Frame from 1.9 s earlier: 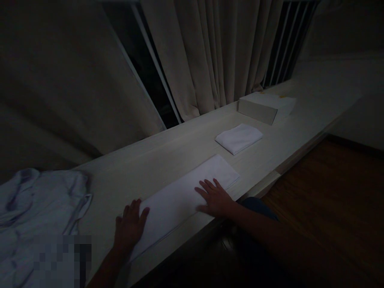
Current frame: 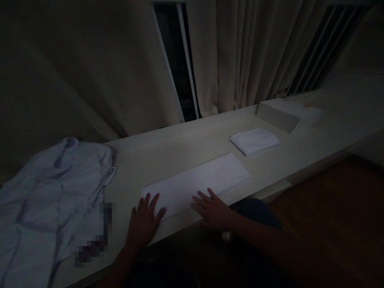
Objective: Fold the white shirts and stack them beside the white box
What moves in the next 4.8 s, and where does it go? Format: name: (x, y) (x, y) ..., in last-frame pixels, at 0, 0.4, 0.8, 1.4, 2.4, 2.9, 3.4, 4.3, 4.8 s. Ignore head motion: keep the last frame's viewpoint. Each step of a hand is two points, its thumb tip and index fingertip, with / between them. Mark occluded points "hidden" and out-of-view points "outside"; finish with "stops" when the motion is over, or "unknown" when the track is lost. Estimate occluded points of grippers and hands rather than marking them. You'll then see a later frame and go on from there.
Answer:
white folded shirt: (195, 186) (195, 186) (195, 188) (196, 186) (208, 181) (198, 185) (191, 188) (182, 189) (182, 191)
left hand: (163, 209)/(158, 195) (162, 210)/(158, 194) (201, 195)/(202, 182) unknown
right hand: (198, 223)/(192, 204) (235, 175)/(237, 172) (244, 169)/(250, 173) (237, 166)/(243, 162) (245, 160)/(244, 159) unknown

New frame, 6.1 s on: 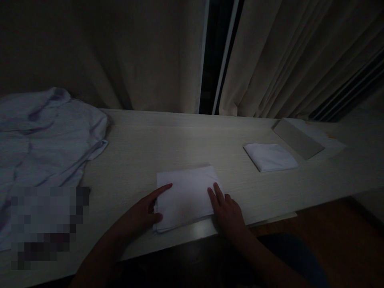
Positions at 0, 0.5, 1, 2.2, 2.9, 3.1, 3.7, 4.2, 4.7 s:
white folded shirt: (187, 197) (186, 198) (187, 196) (192, 193) (194, 193) (193, 193) (192, 193) (190, 196) (190, 196)
left hand: (163, 217)/(170, 187) (163, 197)/(157, 192) (161, 190)/(154, 189) (197, 200)/(186, 178) unknown
right hand: (222, 206)/(209, 189) (215, 211)/(207, 197) (218, 214)/(215, 190) (203, 164)/(211, 170) (214, 183)/(219, 187) (218, 191)/(221, 188) (223, 201)/(227, 188) (202, 196)/(209, 175) (198, 188)/(206, 171)

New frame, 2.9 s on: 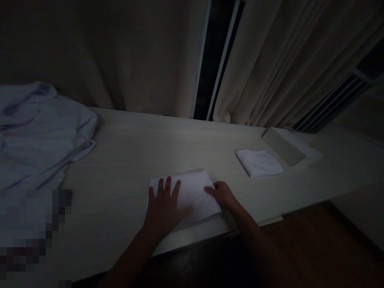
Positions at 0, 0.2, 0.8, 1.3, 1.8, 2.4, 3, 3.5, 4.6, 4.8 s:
right hand: (206, 188)/(211, 191) (210, 195)/(213, 193) (215, 205)/(218, 192) (194, 200)/(201, 179) (191, 192)/(199, 176) (189, 190)/(198, 173) (186, 198)/(185, 183) stops

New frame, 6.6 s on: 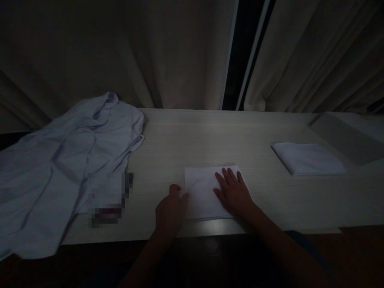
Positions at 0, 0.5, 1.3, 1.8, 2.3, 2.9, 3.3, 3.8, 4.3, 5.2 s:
white folded shirt: (214, 192) (214, 192) (214, 192) (214, 192) (214, 192) (214, 192) (214, 192) (214, 192) (214, 192) (213, 220)
left hand: (187, 194)/(180, 191) (210, 220)/(194, 194) (188, 183)/(188, 172) (201, 204)/(186, 181) (202, 205)/(187, 183) (210, 189)/(193, 170) (209, 190)/(191, 171) (209, 190)/(191, 171) (207, 205)/(188, 185) (170, 248)/(188, 236)
right hand: (216, 190)/(217, 175) (185, 185)/(181, 175) (185, 181)/(182, 168) (183, 177)/(183, 166) (224, 179)/(233, 165) (223, 178)/(231, 163) (222, 191)/(228, 172) (223, 195)/(230, 176) (224, 215)/(229, 189) (256, 241)/(242, 223)

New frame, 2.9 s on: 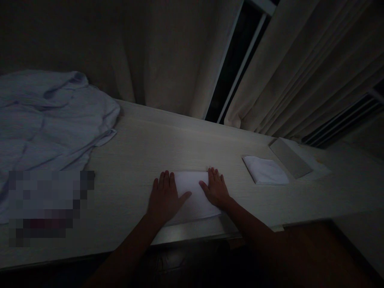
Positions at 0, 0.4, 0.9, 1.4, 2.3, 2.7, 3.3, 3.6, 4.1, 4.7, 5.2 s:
white folded shirt: (191, 195) (191, 195) (191, 195) (191, 195) (189, 224) (199, 224) (198, 195) (198, 195) (198, 195) (203, 194) (208, 195)
left hand: (189, 193)/(173, 173) (188, 194)/(171, 174) (187, 194)/(171, 174) (184, 209)/(166, 188) (136, 258)/(162, 240) (154, 241)/(162, 218) unknown
right hand: (202, 183)/(210, 169) (200, 195)/(207, 178) (201, 199)/(208, 181) (200, 217)/(207, 193) (225, 241)/(215, 225) (247, 224)/(244, 217) (228, 182)/(229, 175) (218, 202)/(218, 187) (222, 213)/(230, 189) (232, 209)/(232, 200) (232, 206)/(231, 203)

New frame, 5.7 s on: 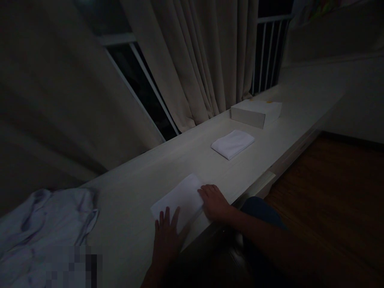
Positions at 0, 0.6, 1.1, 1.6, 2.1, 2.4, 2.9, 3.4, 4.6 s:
left hand: (186, 227)/(178, 209) (180, 217)/(177, 207) (185, 209)/(173, 198) (186, 208)/(174, 197) (184, 201)/(173, 190) (182, 193)/(172, 183) (181, 190)/(171, 182) (184, 205)/(175, 195) (178, 249)/(170, 232)
right hand: (203, 203)/(198, 190) (183, 200)/(185, 184) (181, 200)/(184, 185) (181, 201)/(181, 187) (179, 194)/(180, 181) (176, 187)/(178, 175) (176, 185)/(177, 174) unknown

